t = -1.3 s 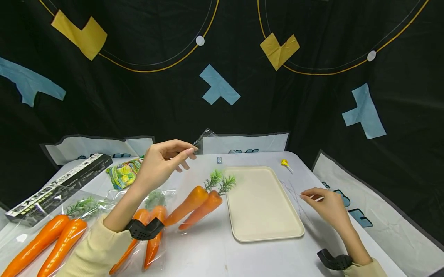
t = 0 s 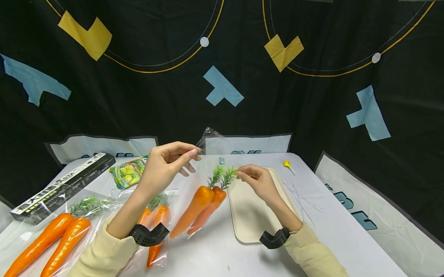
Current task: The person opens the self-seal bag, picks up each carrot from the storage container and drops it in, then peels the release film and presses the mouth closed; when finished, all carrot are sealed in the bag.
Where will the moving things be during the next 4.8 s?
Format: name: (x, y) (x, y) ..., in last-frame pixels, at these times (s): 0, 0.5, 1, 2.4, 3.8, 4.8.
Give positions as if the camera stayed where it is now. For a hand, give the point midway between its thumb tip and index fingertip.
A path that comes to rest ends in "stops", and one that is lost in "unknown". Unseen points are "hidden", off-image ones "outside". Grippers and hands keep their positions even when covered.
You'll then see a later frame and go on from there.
clear self-seal bag with two carrots: (205, 192) (203, 182) (205, 189) (205, 195) stops
left hand: (191, 153) (164, 155) (161, 163) (160, 165) (162, 173) (171, 165)
right hand: (233, 172) (238, 164) (239, 163) (241, 167) (236, 172) (220, 161)

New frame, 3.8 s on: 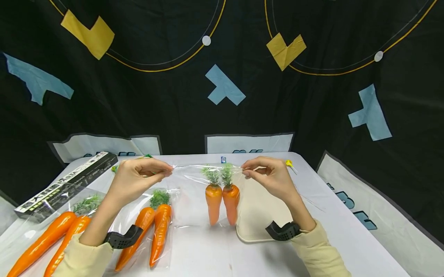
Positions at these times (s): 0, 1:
left hand: (165, 172) (173, 164)
right hand: (239, 171) (222, 160)

